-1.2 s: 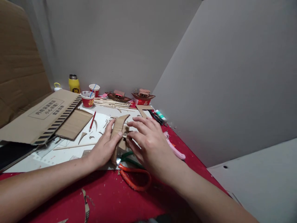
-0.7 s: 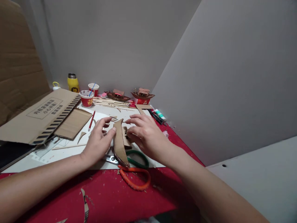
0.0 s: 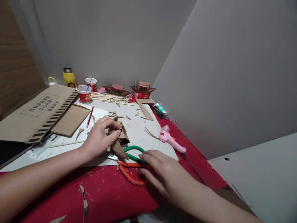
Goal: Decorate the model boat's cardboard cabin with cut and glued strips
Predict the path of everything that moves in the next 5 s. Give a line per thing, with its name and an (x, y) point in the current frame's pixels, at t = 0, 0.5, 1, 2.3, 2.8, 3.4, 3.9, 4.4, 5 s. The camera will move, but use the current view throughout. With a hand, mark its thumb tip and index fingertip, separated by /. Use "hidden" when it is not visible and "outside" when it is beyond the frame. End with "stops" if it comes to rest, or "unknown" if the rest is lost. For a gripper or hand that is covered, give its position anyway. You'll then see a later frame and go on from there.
cardboard model boat with unpainted cabin: (119, 139) (122, 138) (122, 138) (123, 139) (124, 140) (125, 140) (124, 141) stops
scissors with green and orange handles: (128, 162) (132, 165) (176, 174) (149, 163) (142, 156) (141, 155) stops
left hand: (118, 130)/(119, 131) (120, 130)/(119, 130) (122, 132)/(123, 131) (122, 133)/(125, 132) (121, 134)/(126, 136) (121, 134)/(126, 135) (119, 134)/(123, 138) (120, 135)/(124, 136) (117, 136)/(121, 141)
right hand: (144, 166)/(137, 158) (153, 172)/(146, 170) (181, 189)/(176, 180) (140, 178)/(157, 176) (132, 167)/(149, 164) (140, 164)/(149, 161) (138, 161)/(147, 161) (140, 159)/(149, 159) (137, 157)/(144, 157)

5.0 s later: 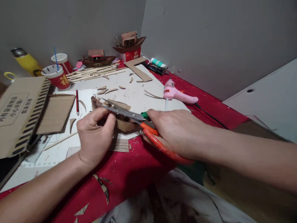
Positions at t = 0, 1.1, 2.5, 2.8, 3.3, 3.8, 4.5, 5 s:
cardboard model boat with unpainted cabin: (119, 119) (120, 117) (122, 119) (122, 120) (124, 122) (124, 121) (127, 120) (123, 119)
scissors with green and orange handles: (145, 123) (151, 123) (142, 118) (143, 118) (144, 118) (142, 118) (147, 98) (127, 101)
left hand: (110, 114)/(116, 118) (112, 112)/(113, 113) (114, 114)/(118, 120) (114, 114)/(118, 118) (114, 116)/(118, 120) (115, 117)/(119, 122) (118, 118)/(118, 115) (111, 124)/(110, 121)
right hand: (143, 128)/(151, 125) (147, 133)/(158, 138) (146, 122)/(152, 121) (145, 124)/(152, 122) (151, 124)/(156, 124) (144, 124)/(151, 122) (149, 102)/(160, 103) (135, 102)/(137, 103)

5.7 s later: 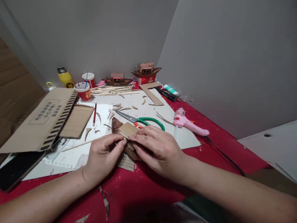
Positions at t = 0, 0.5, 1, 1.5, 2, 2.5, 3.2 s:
left hand: (123, 142)/(126, 142) (123, 145)/(122, 146) (121, 143)/(127, 138) (122, 139)/(125, 136) (123, 140)/(125, 139) (122, 139)/(121, 123) (123, 139)/(124, 123)
right hand: (135, 144)/(128, 141) (133, 148)/(129, 144) (139, 147)/(131, 142) (139, 142)/(133, 137) (136, 142)/(131, 142) (133, 144)/(127, 140) (136, 143)/(130, 140)

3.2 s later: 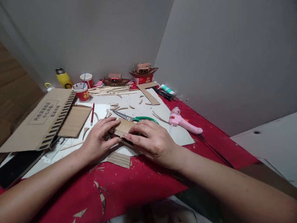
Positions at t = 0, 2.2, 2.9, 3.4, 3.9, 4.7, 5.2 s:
cardboard model boat with unpainted cabin: (123, 131) (132, 138) (129, 138) stops
pink hot glue gun: (182, 121) (181, 188) (157, 173) (160, 175) (201, 135) (193, 127) (195, 132)
left hand: (119, 137)/(120, 122) (123, 146)/(129, 146) (120, 142)/(127, 144) (120, 143)/(127, 143) (119, 149)/(128, 145) (112, 141)/(107, 136) (127, 146)/(119, 144)
right hand: (131, 141)/(125, 138) (159, 196)/(169, 193) (142, 178)/(153, 179) (146, 181)/(158, 185) (186, 139)/(202, 143) (187, 129)/(191, 122) (151, 152)/(144, 145)

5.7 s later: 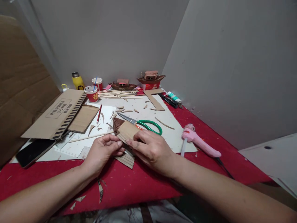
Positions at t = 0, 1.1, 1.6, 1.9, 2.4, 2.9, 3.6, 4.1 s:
cardboard model boat with unpainted cabin: (128, 133) (127, 133) (128, 132) (129, 132) (130, 132) (129, 133) (127, 131) (127, 127)
left hand: (126, 143)/(120, 142) (125, 141)/(122, 143) (121, 138)/(122, 141) (120, 136)/(121, 139) (120, 133)/(119, 135) (112, 126)/(114, 132) (120, 130)/(122, 135) (125, 138)/(121, 126)
right hand: (131, 145)/(129, 146) (130, 145)/(127, 145) (128, 144)/(128, 146) (137, 141)/(130, 138) (144, 134)/(141, 132) (144, 137)/(141, 135) (134, 143)/(131, 134) (139, 161)/(136, 133)

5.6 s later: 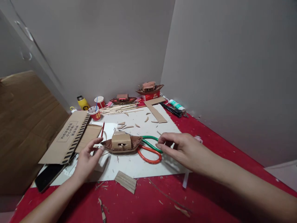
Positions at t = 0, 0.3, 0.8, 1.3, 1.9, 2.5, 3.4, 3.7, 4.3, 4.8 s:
cardboard model boat with unpainted cabin: (122, 144) (122, 144) (120, 144) (128, 147) (128, 146) (130, 144) (127, 147) (128, 146) (130, 143) (131, 143)
scissors with green and orange handles: (145, 146) (145, 146) (145, 145) (157, 127) (159, 126) stops
pink hot glue gun: (198, 140) (198, 140) (198, 140) (198, 140) (200, 150) (206, 147) (216, 155) stops
left hand: (105, 147)/(104, 140) (112, 154)/(114, 150) (107, 155)/(112, 152) (115, 158)/(120, 155) (119, 157)/(123, 154) (118, 156)/(122, 151) (118, 156)/(111, 135) (118, 155)/(112, 135) (116, 152)/(114, 136) (121, 145)/(121, 142)
right hand: (158, 144)/(160, 149) (157, 149)/(155, 146) (158, 148)/(155, 149) (174, 128)/(170, 127) (208, 158)/(208, 156) (210, 153)/(201, 147) (122, 148)/(115, 139) (122, 148)/(115, 138) (159, 164)/(163, 174) (144, 179)/(149, 187)

